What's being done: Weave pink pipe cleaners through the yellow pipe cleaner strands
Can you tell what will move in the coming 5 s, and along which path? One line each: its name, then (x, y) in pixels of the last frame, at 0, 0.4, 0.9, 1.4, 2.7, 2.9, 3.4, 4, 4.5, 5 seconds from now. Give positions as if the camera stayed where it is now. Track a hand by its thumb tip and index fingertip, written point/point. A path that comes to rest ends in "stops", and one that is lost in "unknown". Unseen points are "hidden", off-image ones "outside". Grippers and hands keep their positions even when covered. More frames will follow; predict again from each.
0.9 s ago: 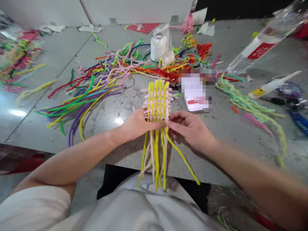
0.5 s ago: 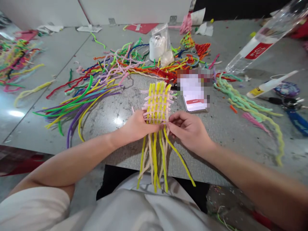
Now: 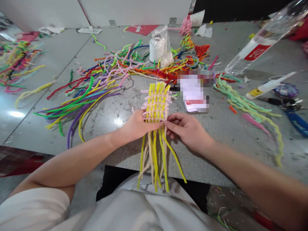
yellow and pink pipe cleaner weave: (155, 116) (156, 115) (155, 115) (159, 118) (159, 118) (158, 117) (159, 119) (160, 118) (160, 117) (162, 113)
left hand: (169, 128)/(163, 120) (169, 127)/(163, 118) (169, 127)/(162, 117) (168, 128)/(165, 121) (166, 122)/(165, 116) (166, 123)/(164, 116) (168, 128)/(163, 120) (166, 123)/(166, 121) (164, 113)/(163, 110) (160, 122)/(155, 108)
right hand: (159, 126)/(166, 124) (158, 126)/(166, 123) (158, 134)/(167, 126) (163, 126)/(168, 125) (161, 126)/(167, 129) (161, 126)/(168, 130) (164, 125)/(171, 130) (166, 114)/(170, 119) (160, 131)/(166, 131) (161, 124)/(164, 120)

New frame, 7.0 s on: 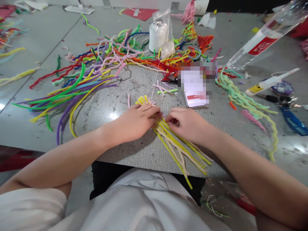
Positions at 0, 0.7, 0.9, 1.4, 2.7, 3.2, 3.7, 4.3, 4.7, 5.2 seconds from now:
left hand: (154, 123)/(158, 118) (154, 124)/(160, 116) (155, 124)/(161, 116) (150, 120)/(157, 119) (155, 126)/(159, 121) (152, 121)/(158, 120) (151, 125)/(153, 125) (150, 132)/(152, 126) (149, 132)/(155, 124) (151, 125)/(151, 126)
right hand: (170, 122)/(167, 126) (191, 139)/(192, 143) (173, 123)/(172, 126) (165, 122)/(162, 125) (164, 128)/(163, 127) (164, 128)/(158, 127) (163, 129)/(156, 130) (158, 136)/(156, 136) (156, 165)/(166, 167) (155, 139)/(152, 134)

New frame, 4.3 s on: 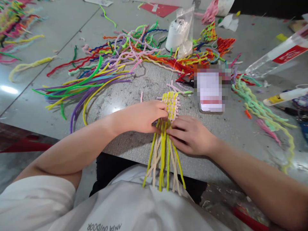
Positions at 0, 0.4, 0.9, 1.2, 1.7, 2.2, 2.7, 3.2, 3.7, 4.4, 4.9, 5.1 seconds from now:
left hand: (160, 131)/(163, 125) (159, 131)/(166, 124) (162, 124)/(161, 125) (159, 123)/(162, 124) (162, 124)/(164, 124) (163, 124)/(165, 124) (151, 126)/(153, 132) (153, 126)/(155, 133) (157, 121)/(156, 120) (159, 124)/(152, 117) (156, 128)/(156, 127) (158, 129)/(157, 131)
right hand: (169, 136)/(166, 135) (165, 164)/(174, 168) (166, 139)/(162, 133) (164, 142)/(160, 137) (163, 155)/(161, 153) (166, 179)/(165, 177) (177, 132)/(174, 134) (177, 133)/(171, 135) (177, 125)/(173, 125) (178, 120)/(179, 120) (167, 132)/(169, 131) (169, 132)/(167, 131)

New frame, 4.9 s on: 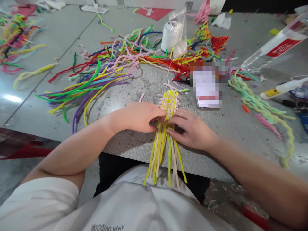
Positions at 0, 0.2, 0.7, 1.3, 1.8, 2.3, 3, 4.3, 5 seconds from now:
left hand: (155, 127)/(155, 126) (158, 128)/(156, 130) (154, 130)/(157, 136) (160, 134)/(159, 134) (161, 132)/(161, 136) (161, 131)/(164, 134) (162, 131)/(160, 131) (164, 129)/(163, 127) (161, 127)/(166, 123)
right hand: (166, 129)/(168, 129) (167, 129)/(166, 129) (166, 132)/(166, 133) (168, 138)/(165, 141) (171, 144)/(169, 146) (172, 142)/(167, 143) (170, 136)/(166, 138) (174, 133)/(176, 140) (173, 131)/(169, 130)

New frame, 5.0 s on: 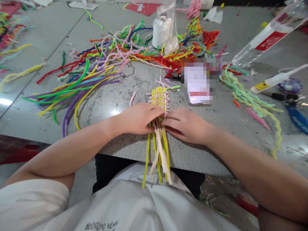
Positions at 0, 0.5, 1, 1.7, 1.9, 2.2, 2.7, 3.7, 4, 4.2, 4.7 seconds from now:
yellow and pink pipe cleaner weave: (160, 113) (159, 113) (159, 112) (160, 115) (162, 111) (163, 103) (162, 102) (161, 104) (160, 104) (158, 103) (156, 103)
left hand: (153, 125)/(158, 121) (151, 125)/(156, 122) (152, 125)/(155, 122) (154, 124)/(145, 114) (157, 121)/(145, 110) (160, 115)/(145, 103) (165, 117)/(160, 100) (167, 119)/(166, 107) (167, 119)/(164, 107) (167, 118)/(163, 108) (164, 117)/(159, 107)
right hand: (164, 128)/(161, 127) (167, 124)/(171, 128) (168, 126)/(166, 127) (162, 125)/(169, 119) (165, 122)/(170, 119) (166, 116)/(171, 111) (168, 115)/(173, 109) (163, 121)/(171, 111) (165, 120)/(172, 111) (167, 120)/(172, 109) (168, 117)/(170, 110)

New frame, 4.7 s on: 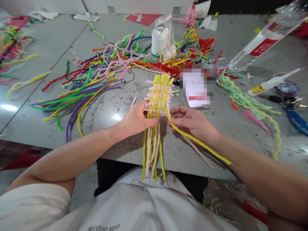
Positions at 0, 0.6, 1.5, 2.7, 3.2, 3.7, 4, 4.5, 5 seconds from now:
yellow and pink pipe cleaner weave: (156, 108) (157, 107) (159, 110) (162, 111) (160, 110) (158, 111) stops
left hand: (164, 121)/(159, 112) (169, 118)/(163, 116) (168, 123)/(168, 118) (171, 125)/(170, 124) (166, 121)/(167, 119) (167, 121)/(164, 118) (163, 113)/(162, 117) (165, 117)/(163, 118) (168, 121)/(159, 118)
right hand: (167, 122)/(170, 114) (163, 125)/(168, 117) (161, 129)/(172, 117) (162, 129)/(165, 117) (161, 129)/(171, 122) (162, 128)/(168, 122) (163, 125)/(170, 119) (166, 125)/(167, 127) (168, 128)/(168, 128)

